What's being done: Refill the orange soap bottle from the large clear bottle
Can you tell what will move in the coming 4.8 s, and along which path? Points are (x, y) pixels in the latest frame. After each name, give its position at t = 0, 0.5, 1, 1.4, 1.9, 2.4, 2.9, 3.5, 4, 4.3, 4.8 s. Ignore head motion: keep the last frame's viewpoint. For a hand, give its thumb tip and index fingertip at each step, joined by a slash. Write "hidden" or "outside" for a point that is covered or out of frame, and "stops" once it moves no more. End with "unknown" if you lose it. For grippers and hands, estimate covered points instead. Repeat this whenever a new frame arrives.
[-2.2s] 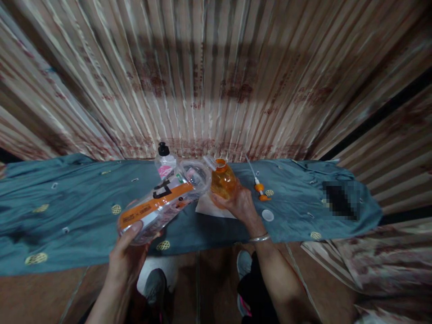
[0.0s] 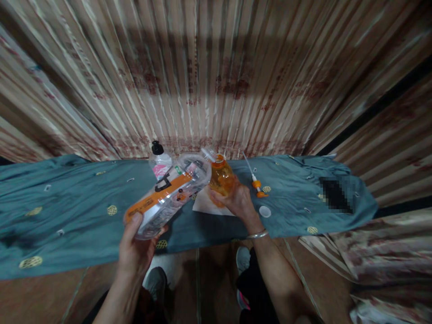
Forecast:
large clear bottle with orange label: hidden (168, 195) (170, 195) (171, 195) (176, 193) (176, 192) (179, 190) (180, 190) (177, 191) stops

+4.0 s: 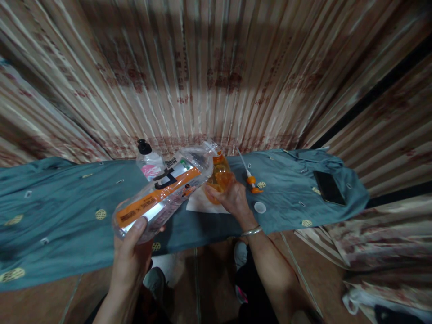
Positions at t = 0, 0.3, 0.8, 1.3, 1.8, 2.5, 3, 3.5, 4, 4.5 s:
left hand: (152, 214)/(144, 199) (152, 214)/(143, 200) (151, 215)/(141, 201) (154, 223)/(130, 200) (157, 227)/(128, 199) (155, 225)/(128, 199) (158, 223)/(135, 197) (157, 228)/(137, 201) (157, 227)/(140, 204) (157, 225)/(143, 206)

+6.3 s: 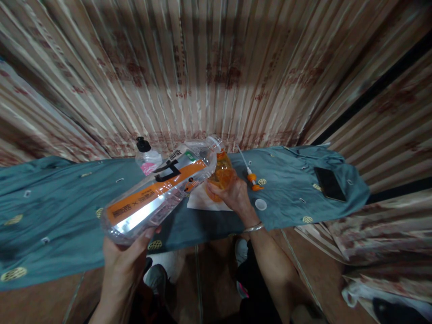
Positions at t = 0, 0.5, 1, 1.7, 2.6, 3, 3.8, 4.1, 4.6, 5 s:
left hand: (157, 226)/(141, 212) (160, 225)/(141, 209) (157, 225)/(142, 210) (160, 225)/(142, 208) (161, 223)/(141, 202) (162, 224)/(143, 207) (159, 222)/(143, 210) (159, 222)/(142, 210) (159, 222)/(141, 210) (159, 223)/(142, 206)

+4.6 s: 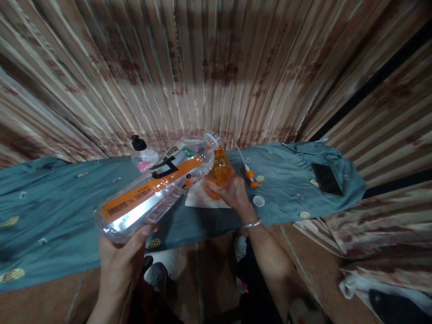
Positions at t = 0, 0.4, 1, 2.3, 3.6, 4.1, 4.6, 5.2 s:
large clear bottle with orange label: (156, 189) (156, 189) (157, 189) (162, 188) (167, 187) (164, 188) (163, 189) (161, 190)
left hand: (155, 221)/(138, 209) (155, 221)/(139, 205) (159, 220)/(139, 198) (144, 213)/(137, 194) (142, 212)/(139, 198) (142, 210)/(136, 201) unknown

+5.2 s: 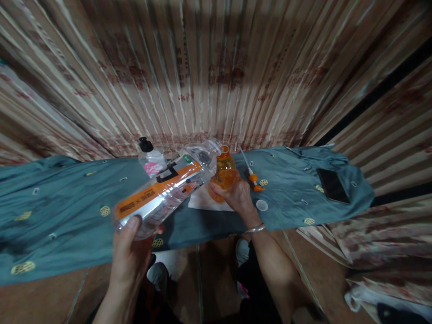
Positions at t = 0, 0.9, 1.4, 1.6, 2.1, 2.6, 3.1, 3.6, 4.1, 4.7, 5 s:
large clear bottle with orange label: (167, 191) (164, 195) stops
left hand: (141, 214)/(142, 202) (154, 225)/(141, 205) (148, 227)/(142, 214) stops

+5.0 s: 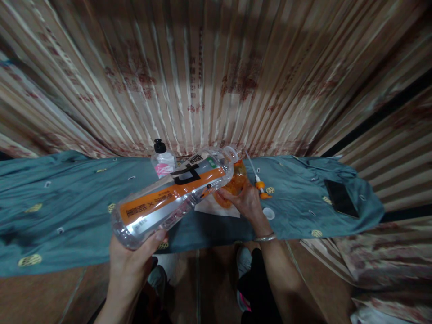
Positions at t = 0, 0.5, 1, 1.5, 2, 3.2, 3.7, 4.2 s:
left hand: (164, 224)/(156, 211) (164, 223)/(156, 212) (165, 221)/(156, 209) (166, 222)/(157, 214) (166, 223)/(148, 201) (168, 223)/(146, 201) (166, 223)/(150, 205) unknown

